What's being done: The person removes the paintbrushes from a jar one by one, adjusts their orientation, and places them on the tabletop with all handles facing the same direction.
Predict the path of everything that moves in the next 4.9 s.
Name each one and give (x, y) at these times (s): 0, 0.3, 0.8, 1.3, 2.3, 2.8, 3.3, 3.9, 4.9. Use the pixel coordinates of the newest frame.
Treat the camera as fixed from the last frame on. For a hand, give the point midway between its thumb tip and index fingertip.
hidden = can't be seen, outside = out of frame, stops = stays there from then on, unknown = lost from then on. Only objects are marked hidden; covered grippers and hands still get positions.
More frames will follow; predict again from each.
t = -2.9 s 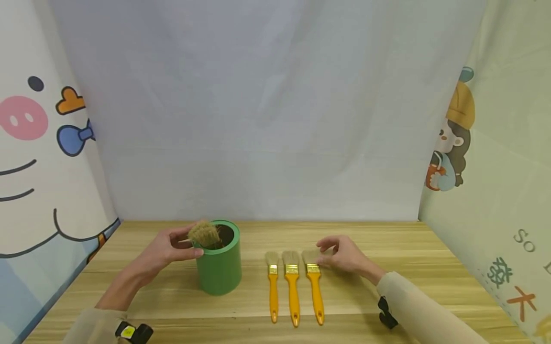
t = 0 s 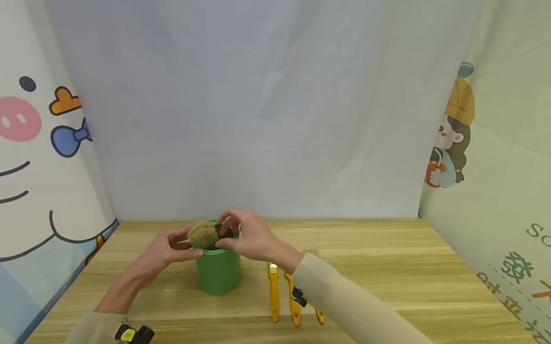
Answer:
yellow-handled paintbrush: (208, 233) (206, 231) (210, 227) (212, 228) (218, 230) (222, 218) (229, 199) (246, 200) (280, 238)
right hand: (217, 232) (212, 233) (212, 221) (215, 221) (219, 215) (222, 196) (232, 173) (248, 173) (280, 209)

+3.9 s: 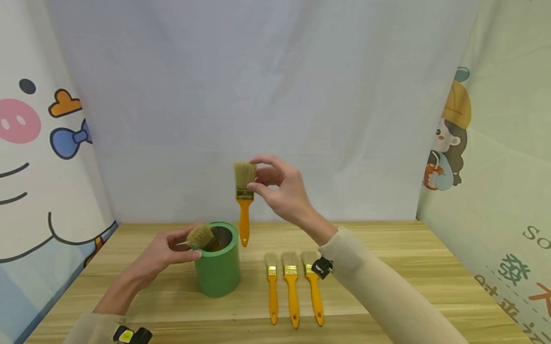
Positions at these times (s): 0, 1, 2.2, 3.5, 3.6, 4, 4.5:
yellow-handled paintbrush: (244, 202) (278, 240) (332, 273) (336, 283) stops
right hand: (246, 175) (278, 211) (327, 236) (327, 248) stops

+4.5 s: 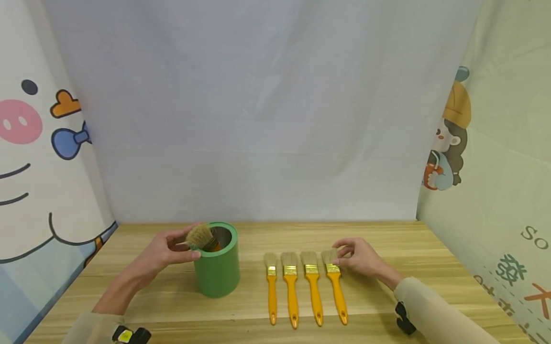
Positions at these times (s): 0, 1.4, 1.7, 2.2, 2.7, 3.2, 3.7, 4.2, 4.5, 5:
yellow-handled paintbrush: (335, 282) (329, 265) stops
right hand: (325, 251) (326, 251) (327, 247) (304, 239) (261, 238) (222, 234) (210, 234) (209, 237) (203, 235) (207, 222)

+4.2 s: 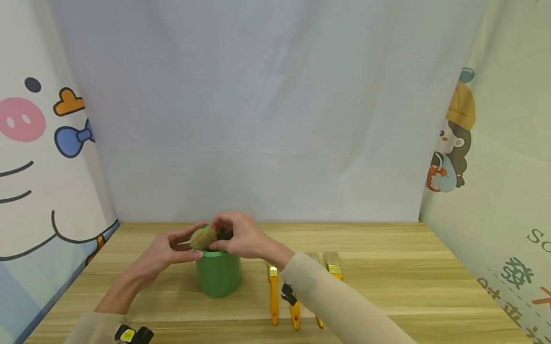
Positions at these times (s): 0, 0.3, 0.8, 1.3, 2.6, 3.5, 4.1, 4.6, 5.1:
wide yellow-handled paintbrush: (205, 237) (205, 236) (210, 231) (214, 232) (214, 232) (221, 225) (225, 217) (239, 198) (267, 220)
right hand: (211, 237) (205, 235) (209, 221) (218, 223) (214, 221) (222, 211) (226, 193) (241, 175) (267, 194)

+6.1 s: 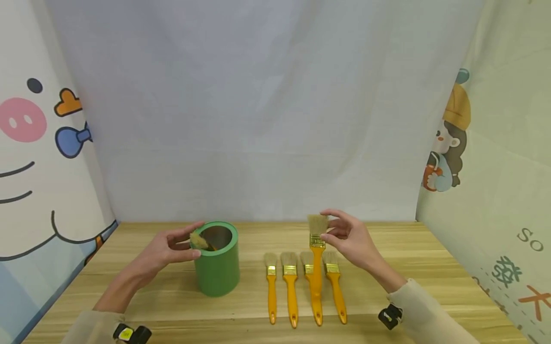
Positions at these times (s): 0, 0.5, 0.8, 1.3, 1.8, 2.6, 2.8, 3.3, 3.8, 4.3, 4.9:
wide yellow-handled paintbrush: (318, 252) (339, 259) (353, 267) (357, 279) (355, 282) (353, 270) stops
right hand: (314, 222) (333, 227) (346, 233) (347, 243) (344, 250) (345, 253) (345, 253) (335, 240) (266, 235) (211, 235) (202, 237)

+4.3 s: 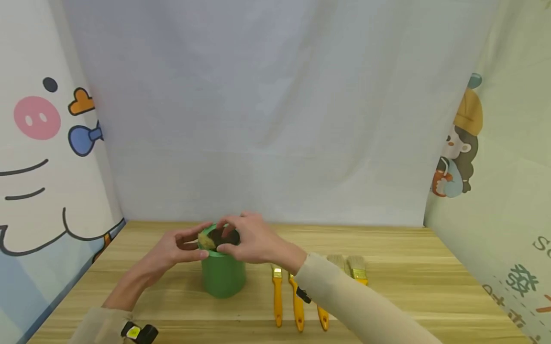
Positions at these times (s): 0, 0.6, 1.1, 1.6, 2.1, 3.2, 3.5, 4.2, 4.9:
narrow yellow-handled paintbrush: (207, 242) (207, 242) (212, 234) (214, 235) (218, 234) (229, 209) (237, 200) (272, 215) (306, 243)
right hand: (218, 235) (210, 237) (211, 228) (213, 229) (217, 223) (231, 182) (239, 173) (272, 188) (303, 214)

